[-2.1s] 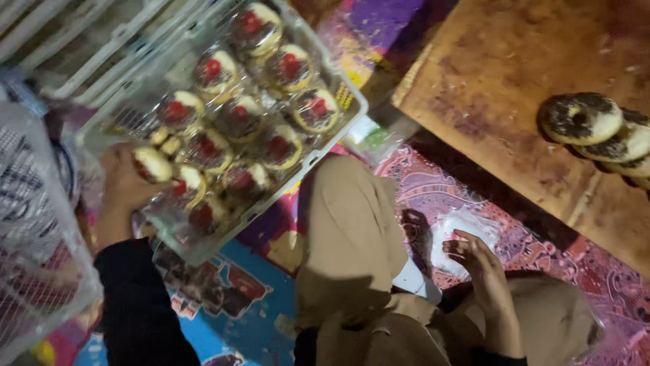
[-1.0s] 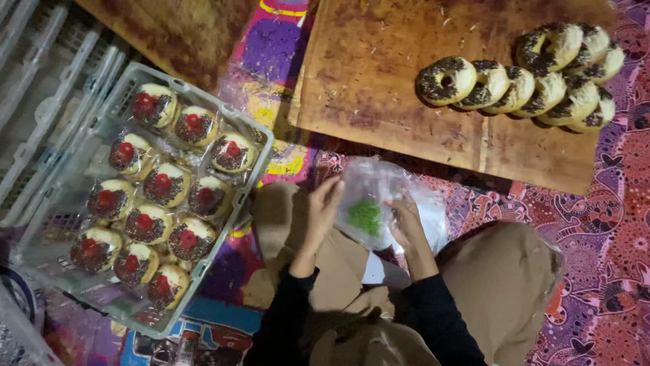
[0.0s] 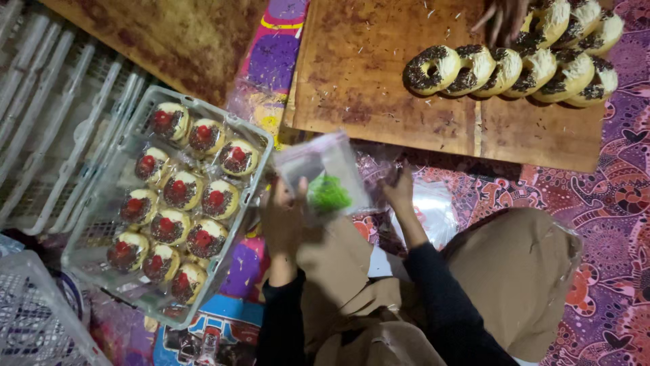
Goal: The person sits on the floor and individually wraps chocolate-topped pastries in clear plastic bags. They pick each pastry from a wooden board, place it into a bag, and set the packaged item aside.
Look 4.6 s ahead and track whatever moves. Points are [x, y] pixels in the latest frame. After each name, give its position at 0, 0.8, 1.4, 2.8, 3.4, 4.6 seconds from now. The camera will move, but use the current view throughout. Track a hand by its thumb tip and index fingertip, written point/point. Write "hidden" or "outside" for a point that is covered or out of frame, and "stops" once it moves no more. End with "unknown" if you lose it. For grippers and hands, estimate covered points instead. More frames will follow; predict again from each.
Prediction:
stack of green-logo plastic bags: [320, 178] [361, 200] [360, 198] [357, 185] [367, 181] [379, 189]
stack of red-logo plastic bags: [431, 212] [431, 212] [431, 212] [431, 212] [398, 210] hidden
left hand: [303, 185]/[296, 179] [344, 184]/[347, 181] [341, 185]/[339, 177] [362, 207]/[349, 191] [363, 204]/[351, 198] [363, 198]/[348, 172]
right hand: [386, 176]/[406, 158] [373, 194]/[391, 166] [349, 213]/[355, 191] [370, 183]/[370, 171] [414, 214]/[430, 213] outside

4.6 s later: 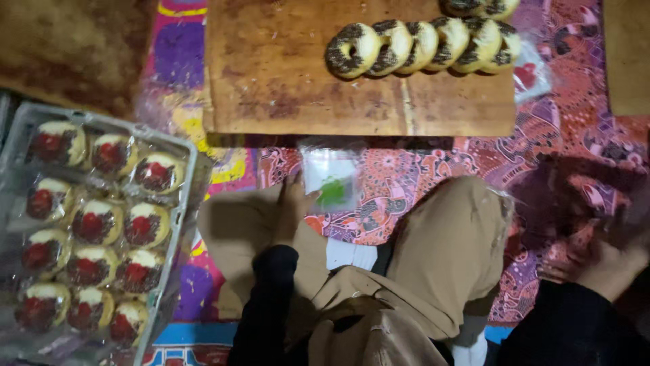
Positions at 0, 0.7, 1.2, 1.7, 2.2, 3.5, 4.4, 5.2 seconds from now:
stack of green-logo plastic bags: [331, 180] [332, 181] [363, 184] [366, 194] stops
chocolate-topped donut 1: [352, 51] [352, 51] [352, 51] [352, 51] [352, 51] [319, 210] [372, 285] [296, 215]
clear green-logo bag 1: hidden hidden hidden [385, 202] [325, 185] [311, 210] [372, 282] [296, 215]
left hand: [317, 192]/[297, 168] [314, 193]/[313, 174] [358, 201]/[348, 180] [388, 202]/[392, 200] [282, 178]/[294, 167] [290, 215]/[294, 161] [356, 266]/[356, 274] [297, 245]/[282, 222]
right hand: [604, 219]/[598, 201] [346, 169]/[344, 162] [377, 175]/[374, 163] [394, 223]/[392, 217] [315, 236]/[299, 196] [326, 242]/[337, 195] [364, 274]/[352, 259] [418, 234]/[411, 193]

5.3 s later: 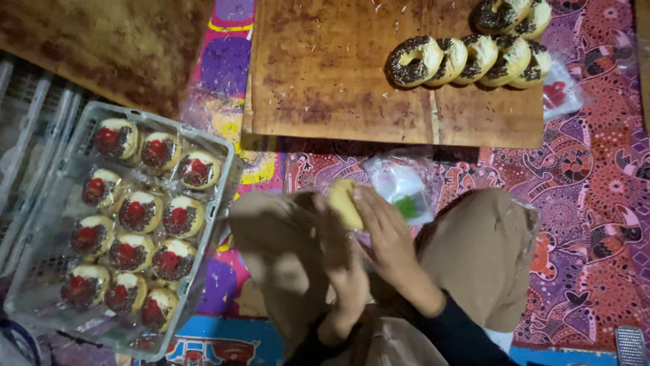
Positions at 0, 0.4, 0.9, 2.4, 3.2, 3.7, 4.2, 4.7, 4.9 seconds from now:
chocolate-topped donut 1: [345, 204] [334, 249] [322, 229] [328, 161] stops
chocolate-topped donut 2: [414, 61] [414, 61] [414, 61] [414, 61] [414, 61] [390, 151] [335, 207] [327, 215] [358, 223]
clear green-logo bag 1: [345, 204] [334, 252] [323, 233] [328, 161] stops
clear green-logo bag 2: hidden hidden hidden hidden [306, 185] [295, 186] [325, 202] [320, 215] [356, 226]
left hand: [358, 237]/[338, 210] [310, 210]/[315, 215] [291, 211]/[300, 200] [333, 171]/[319, 158] [289, 173]/[306, 164] [265, 182]/[286, 159] [300, 202]/[311, 163] [327, 222]/[334, 174] [331, 217]/[330, 181]
right hand: [362, 239]/[369, 203] [343, 203]/[332, 224] [338, 186]/[320, 200] [409, 206]/[406, 199] [394, 140]/[387, 108] [402, 171]/[409, 129] [342, 232]/[356, 193] [350, 243]/[357, 225] [373, 232]/[378, 232]

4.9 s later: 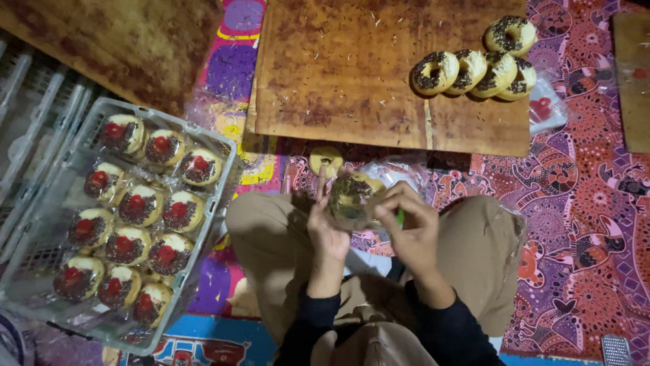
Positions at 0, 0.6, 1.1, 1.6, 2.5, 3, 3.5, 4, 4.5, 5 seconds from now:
chocolate-topped donut 2: [355, 199] [375, 254] [373, 206] [340, 262] [322, 150] stops
clear green-logo bag 2: [353, 201] [375, 249] [373, 207] [340, 265] [322, 150] stops
clear green-logo bag 3: hidden hidden hidden hidden hidden hidden [387, 199] [397, 200] [384, 185] [314, 175]
left hand: [329, 200]/[328, 168] [375, 240]/[370, 232] [366, 257]/[366, 236] [313, 231]/[309, 227] [285, 177]/[281, 177] [324, 179]/[308, 165] [372, 208]/[367, 201] [412, 212]/[417, 206] [366, 177]/[367, 158] [294, 162]/[302, 153]
right hand: [369, 210]/[374, 210] [406, 230]/[410, 216] [395, 245]/[389, 230] [369, 268]/[361, 239] [394, 183]/[391, 173] [389, 179]/[390, 181] [395, 186]/[391, 183] [420, 239]/[420, 217] [375, 225]/[368, 202] [431, 92]/[440, 44]

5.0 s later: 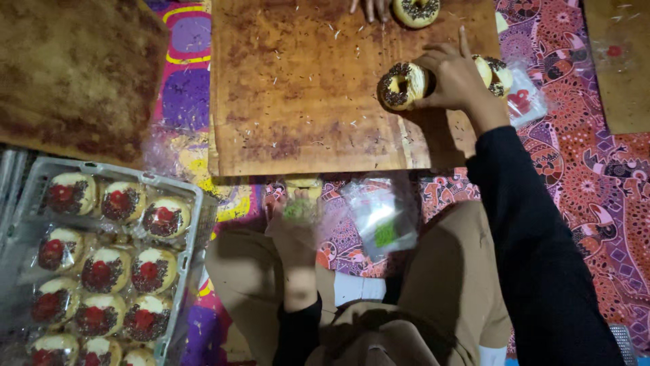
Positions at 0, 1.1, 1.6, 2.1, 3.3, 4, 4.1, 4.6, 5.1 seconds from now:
chocolate-topped donut 3: [403, 86] [361, 264] [394, 338] [392, 346] [347, 313] [273, 247] [278, 273] hidden hidden
clear green-logo bag 3: [299, 213] [358, 262] [391, 331] [392, 341] [347, 317] [274, 247] [278, 272] hidden hidden
left hand: [275, 202]/[283, 192] [331, 244]/[331, 222] [375, 297]/[370, 308] [375, 321]/[374, 320] [313, 279]/[326, 278] [252, 270]/[248, 269] [255, 285]/[253, 294] [283, 183]/[275, 183] [339, 223]/[327, 210]
right hand: [411, 111]/[414, 60] [378, 294]/[370, 286] [385, 326]/[363, 307] [392, 329]/[368, 308] [360, 268]/[349, 285] [305, 248]/[304, 252] [299, 268]/[308, 279] [385, 218]/[384, 207] [380, 213]/[383, 211]

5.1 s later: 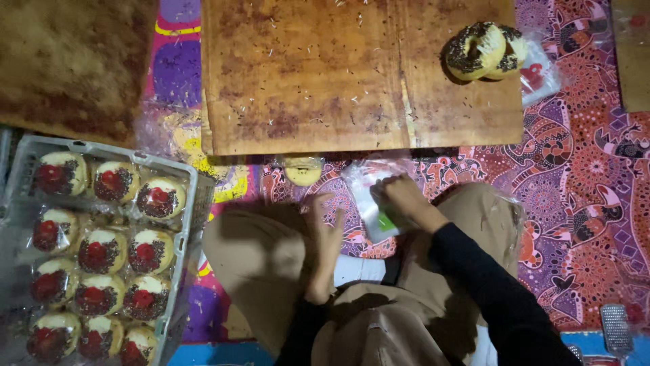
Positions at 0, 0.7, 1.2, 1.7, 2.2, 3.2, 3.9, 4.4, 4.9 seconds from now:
chocolate-topped donut 4: [474, 51] [474, 51] [472, 63] [400, 239] [350, 240] [410, 342] [384, 321] [362, 282] [342, 315]
clear green-logo bag 4: hidden [384, 197] [299, 216] [321, 207] [347, 233] [405, 328] [384, 314] [364, 272] [344, 315]
left hand: [339, 204]/[327, 191] [359, 190]/[361, 169] [280, 208]/[288, 196] [288, 197]/[323, 175] [319, 237]/[328, 201] [383, 304]/[386, 298] [370, 312]/[373, 309] [376, 325]/[351, 295] [315, 280]/[321, 280]
right hand: [381, 195]/[384, 192] [387, 253]/[379, 212] [484, 92]/[487, 29] [404, 263]/[418, 220] [379, 270]/[393, 236] [407, 327]/[395, 308] [477, 242]/[478, 231] [375, 287]/[391, 260] [363, 279]/[358, 276]

